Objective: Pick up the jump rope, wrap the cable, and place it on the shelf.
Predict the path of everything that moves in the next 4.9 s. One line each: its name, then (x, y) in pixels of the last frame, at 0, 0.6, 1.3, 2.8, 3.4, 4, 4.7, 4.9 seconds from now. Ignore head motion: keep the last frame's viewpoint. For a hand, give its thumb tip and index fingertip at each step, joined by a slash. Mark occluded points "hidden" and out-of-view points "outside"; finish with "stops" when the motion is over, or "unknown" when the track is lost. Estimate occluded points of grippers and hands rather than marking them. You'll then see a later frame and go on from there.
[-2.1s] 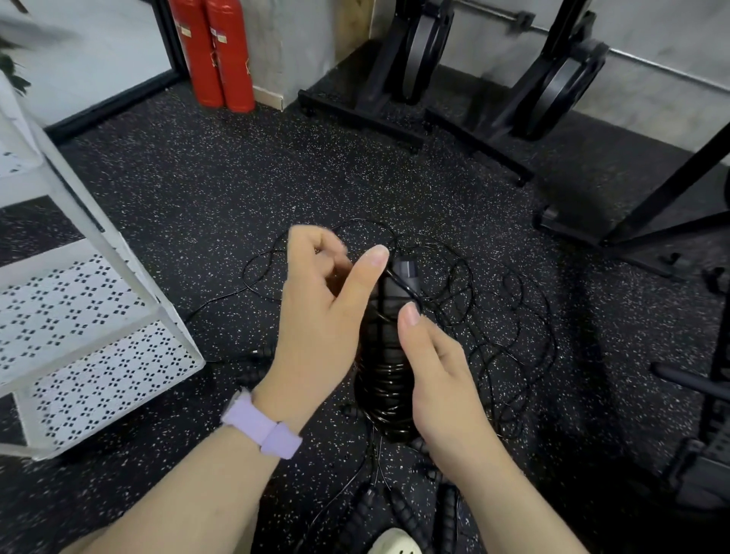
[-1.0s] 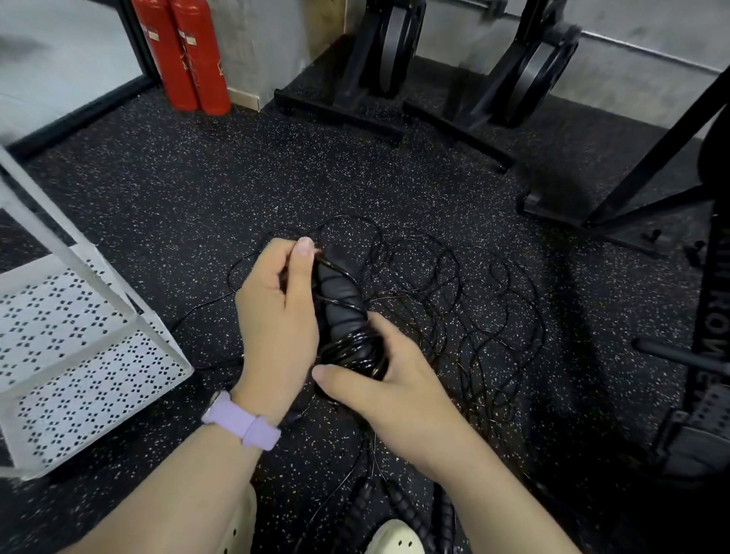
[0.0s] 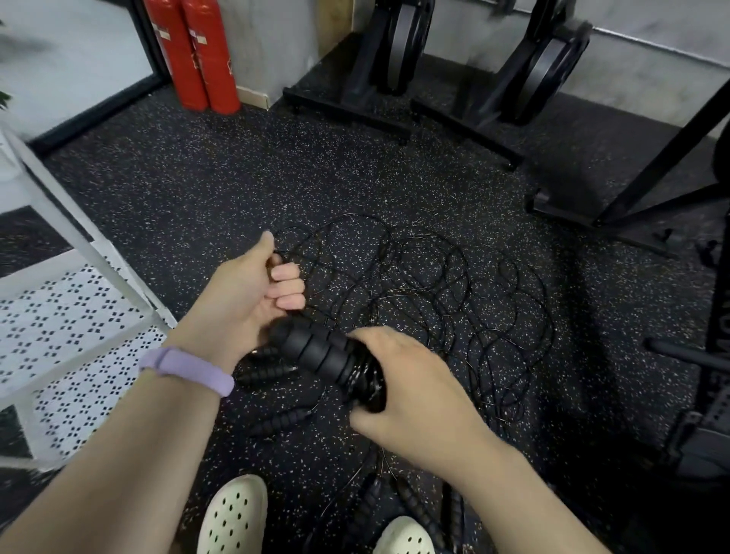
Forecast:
black jump rope with foam handles: (331, 359) (435, 300) (459, 300) (411, 350) (421, 331) (405, 334) (424, 355) (428, 357)
left hand: (268, 235)/(273, 261) (420, 339)/(377, 364) (370, 294)/(345, 323) (399, 311)/(402, 329) (374, 282)/(352, 295) (343, 269)/(356, 265) (353, 273)/(342, 307) (359, 267)/(348, 310)
right hand: (350, 400)/(340, 337) (425, 346)/(436, 309) (451, 343)/(433, 324) (397, 390)/(389, 317) (414, 374)/(399, 297) (403, 376)/(376, 324) (434, 399)/(398, 339) (438, 401)/(394, 345)

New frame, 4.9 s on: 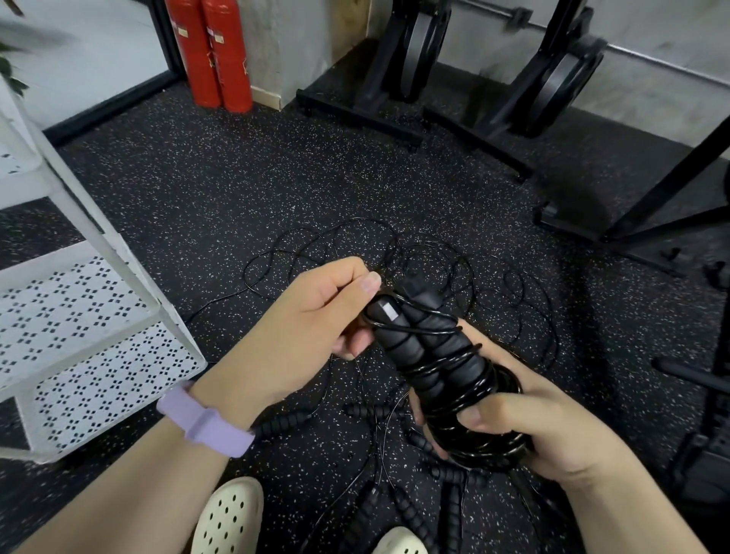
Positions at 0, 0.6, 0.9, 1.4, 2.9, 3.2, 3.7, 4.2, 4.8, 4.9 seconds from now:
black jump rope with foam handles: (447, 371) (450, 375) (431, 340) (389, 337) (347, 254) (273, 238) outside outside outside outside
left hand: (379, 276)/(367, 319) (390, 298)/(384, 326) (355, 270)/(380, 281) (357, 254)/(358, 296) (341, 279)/(351, 269) (278, 268)/(289, 259) outside outside outside outside
right hand: (456, 417)/(410, 356) (458, 417)/(395, 365) (428, 381)/(399, 325) (410, 369)/(403, 285) (375, 266)/(368, 238) (312, 252)/(308, 216) outside outside outside outside

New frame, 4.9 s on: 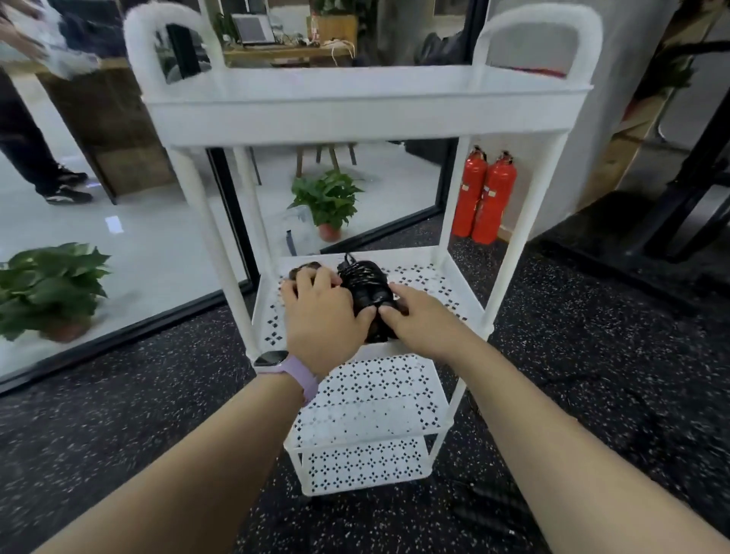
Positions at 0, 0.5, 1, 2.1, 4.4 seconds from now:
black jump rope with foam handles: (366, 292) (376, 298) (382, 303) stops
black jump rope with foam handles: hidden hidden (528, 490) (528, 490) outside
left hand: (375, 301)/(351, 311) (352, 285)/(356, 295) (686, 422)/(677, 430) (519, 512)/(505, 485) (618, 487)/(618, 425)
right hand: (383, 304)/(380, 296) (399, 302)/(402, 278) (714, 423)/(699, 414) (565, 532)/(558, 504) (637, 493)/(660, 541)

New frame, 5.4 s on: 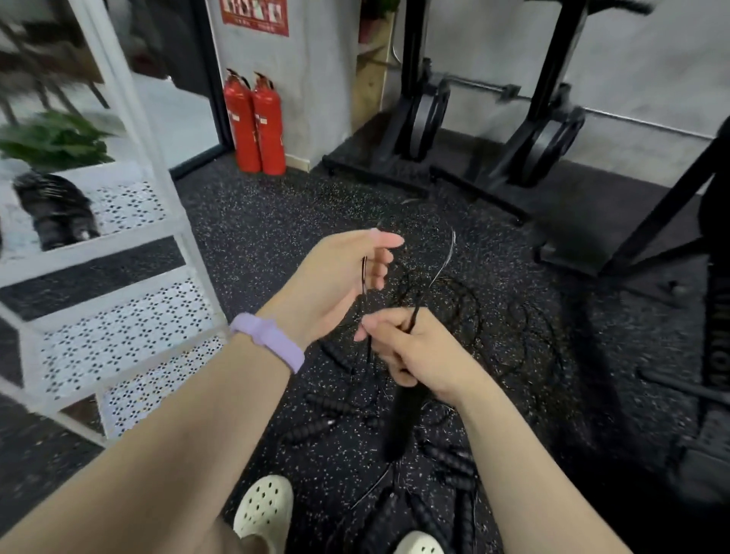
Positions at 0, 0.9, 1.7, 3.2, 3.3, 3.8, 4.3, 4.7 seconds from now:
black jump rope with foam handles: (406, 394) (471, 358) (462, 358) (432, 369) (435, 359) (453, 380) (452, 345) (457, 371)
left hand: (380, 239)/(399, 248) (428, 329)/(420, 346) (406, 337)/(406, 350) (408, 249)/(426, 279) (421, 283)/(431, 309) (417, 242)/(429, 257) (407, 315)/(396, 333) (422, 270)/(418, 303)
right hand: (364, 319)/(357, 341) (489, 267)/(478, 279) (487, 264)/(469, 273) (411, 289)/(405, 300) (432, 277)/(424, 284) (398, 317)/(399, 336) (489, 252)/(469, 259) (413, 295)/(405, 308)

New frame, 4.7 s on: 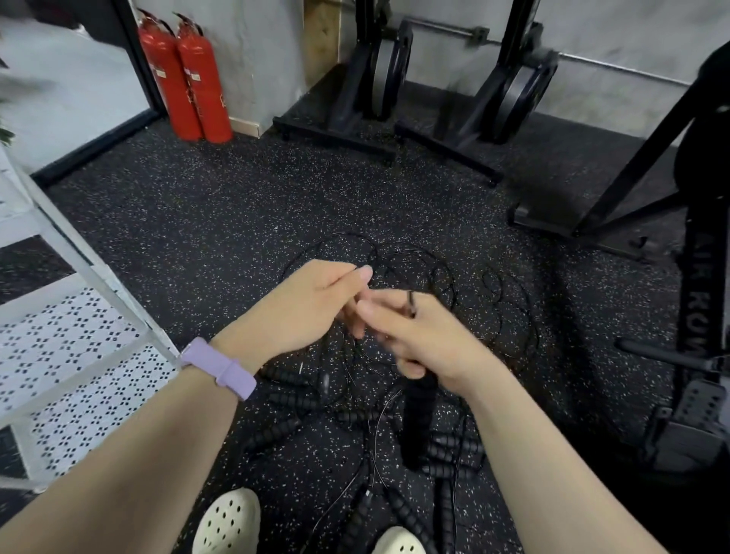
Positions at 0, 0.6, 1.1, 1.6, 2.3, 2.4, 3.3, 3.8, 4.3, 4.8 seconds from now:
black jump rope with foam handles: (419, 400) (380, 402) (413, 398) (443, 384) (416, 377) (417, 376) (414, 376) (402, 392) (403, 377) (391, 384)
left hand: (370, 268)/(367, 312) (322, 227)/(352, 251) (254, 198)/(291, 212) (189, 230)/(245, 226) (399, 332)/(392, 322) (407, 309)/(400, 292) (386, 320)/(400, 332) (321, 209)/(351, 230) (367, 317)/(377, 337) (363, 299)/(378, 298)
right hand: (357, 306)/(350, 321) (329, 295)/(350, 341) (354, 309)/(368, 348) (423, 279)/(423, 299) (413, 261)/(401, 275) (409, 263)/(395, 276) (397, 267)/(382, 283) (335, 308)/(328, 327) (388, 256)/(373, 275) (379, 265)/(366, 296)

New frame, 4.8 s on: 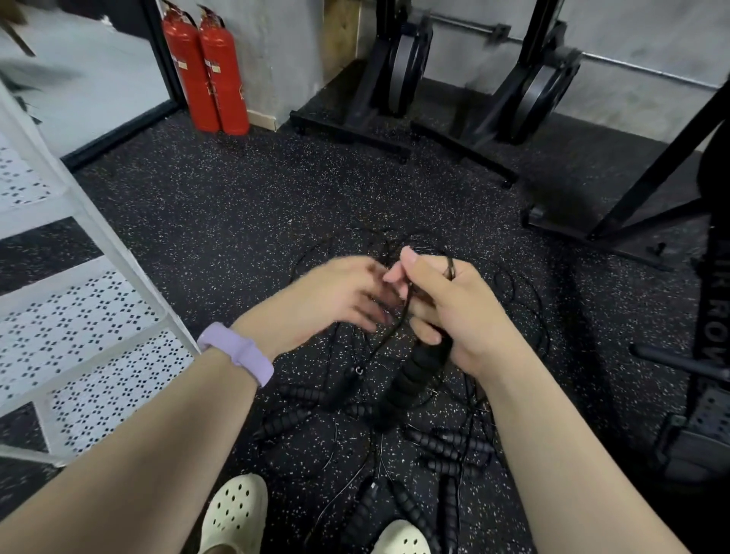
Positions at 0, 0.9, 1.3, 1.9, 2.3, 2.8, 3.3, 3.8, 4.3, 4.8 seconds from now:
black jump rope with foam handles: (408, 375) (397, 369) (413, 354) (401, 361) (404, 359) (411, 362) (420, 368) (402, 335) (369, 295) (377, 298)
left hand: (382, 290)/(396, 290) (362, 231)/(385, 270) (445, 323)/(454, 328) (413, 345)/(411, 348) (426, 318)/(436, 336) (432, 313)/(438, 323) (446, 328)/(453, 340) (441, 305)/(445, 310) (388, 253)/(395, 265) (384, 245)/(401, 270)
right hand: (402, 256)/(387, 286) (383, 284)/(382, 300) (467, 242)/(430, 259) (474, 252)/(415, 256) (483, 257)/(425, 254) (486, 252)/(430, 251) (495, 252)/(436, 250) (460, 235)/(396, 284) (348, 319)/(336, 326) (354, 324)/(343, 328)

